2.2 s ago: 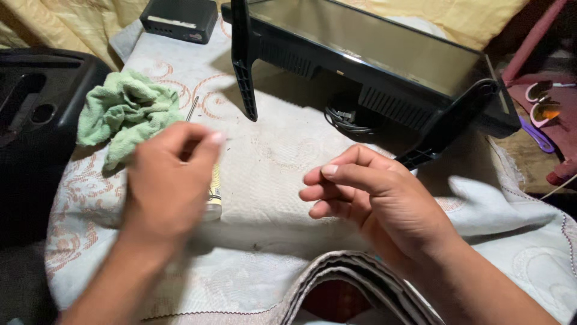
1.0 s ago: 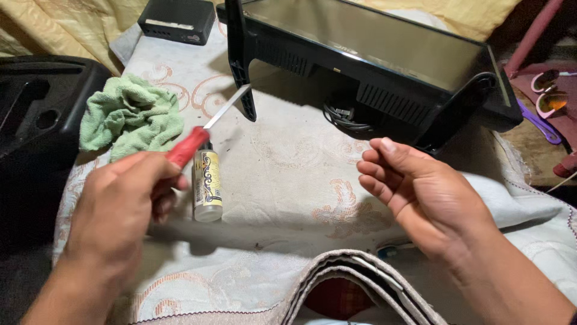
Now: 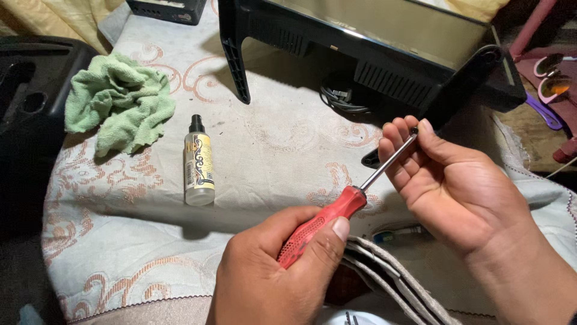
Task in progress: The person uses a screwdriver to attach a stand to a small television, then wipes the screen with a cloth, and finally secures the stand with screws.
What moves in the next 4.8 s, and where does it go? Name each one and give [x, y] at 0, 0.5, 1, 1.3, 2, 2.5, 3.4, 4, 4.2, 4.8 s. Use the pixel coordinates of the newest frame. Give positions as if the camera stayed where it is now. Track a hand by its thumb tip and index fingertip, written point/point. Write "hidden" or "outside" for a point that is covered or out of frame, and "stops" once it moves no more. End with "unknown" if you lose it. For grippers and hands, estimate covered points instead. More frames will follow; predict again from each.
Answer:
red-handled screwdriver: [347, 201] [353, 202] [377, 205] [384, 198] [391, 183] [391, 184] [390, 181] [389, 179] [387, 181] [395, 169]
small black screw: [414, 131] [417, 133] [425, 131] [428, 127] [430, 123] [429, 124] hidden hidden hidden hidden
left hand: [339, 229]/[337, 221] [347, 226]/[346, 221] [375, 233]/[372, 234] [385, 227]/[373, 216] [396, 201]/[385, 214] [394, 203]/[385, 215] [402, 218]/[375, 183] [365, 193]/[384, 203] [389, 212]/[385, 191] [363, 193]/[383, 202]
right hand: [431, 124]/[413, 124] [431, 126]/[414, 127] [439, 125]/[424, 129] [440, 126]/[426, 127] [433, 130]/[417, 132] [435, 133]/[416, 134] [390, 151]/[376, 180] [400, 151]/[378, 164] [401, 146]/[381, 165] [405, 135]/[387, 155]

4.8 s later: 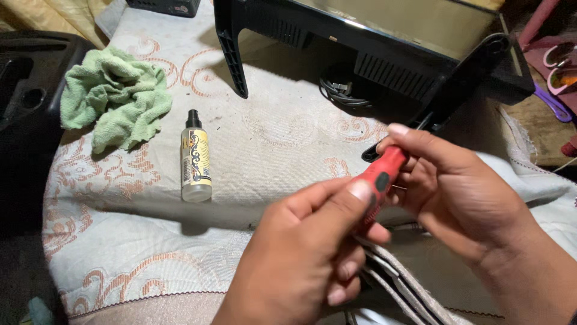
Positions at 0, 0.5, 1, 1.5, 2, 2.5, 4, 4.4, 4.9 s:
red-handled screwdriver: [390, 162] [396, 163] [395, 162] [395, 164] [398, 156] [399, 164] [404, 166] [403, 165] [403, 171]
left hand: [357, 187]/[379, 197] [383, 195]/[392, 209] [392, 216]/[372, 166] [384, 193]/[396, 185] [356, 160]/[392, 181] [393, 180]/[397, 180] [402, 162]/[441, 203] [417, 181]/[421, 192] [383, 175]/[427, 197]
right hand: [404, 129]/[385, 150] [424, 118]/[408, 139] [428, 118]/[411, 136] [429, 119]/[411, 134] [431, 112]/[414, 129] [430, 115]/[416, 126] [435, 114]/[414, 122] [437, 114]/[411, 122] [430, 117]/[408, 127]

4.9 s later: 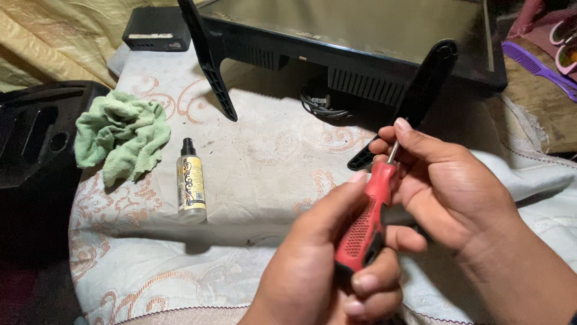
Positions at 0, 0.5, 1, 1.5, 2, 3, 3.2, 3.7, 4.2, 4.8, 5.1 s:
red-handled screwdriver: [380, 181] [384, 181] [380, 176] [377, 173] [377, 170] [389, 173] [386, 170] [382, 174] [373, 166] [366, 161] [362, 160]
left hand: [351, 190]/[391, 209] [404, 226]/[376, 186] [370, 183]/[402, 201] [403, 202]/[380, 160] [364, 177]/[390, 185] [399, 216]/[379, 163] [394, 184]/[389, 170] [387, 196]/[393, 178] [371, 224]/[378, 162] [367, 176]/[348, 154] [308, 176]/[365, 179]
right hand: [408, 123]/[389, 134] [411, 126]/[389, 137] [414, 120]/[394, 131] [390, 133]/[376, 150] [403, 129]/[388, 143] [408, 125]/[394, 137] [413, 123]/[398, 134] [412, 121]/[396, 130] [413, 116]/[391, 129] [391, 133]/[370, 156] [393, 135]/[368, 155]

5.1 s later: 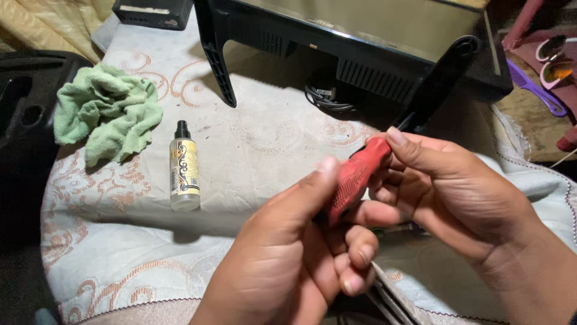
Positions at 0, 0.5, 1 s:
red-handled screwdriver: [371, 153] [365, 169] [366, 159]
left hand: [323, 163]/[376, 172] [360, 231]/[373, 167] [349, 182]/[368, 171]
right hand: [400, 131]/[373, 150] [384, 138]/[369, 168] [397, 141]/[366, 151]

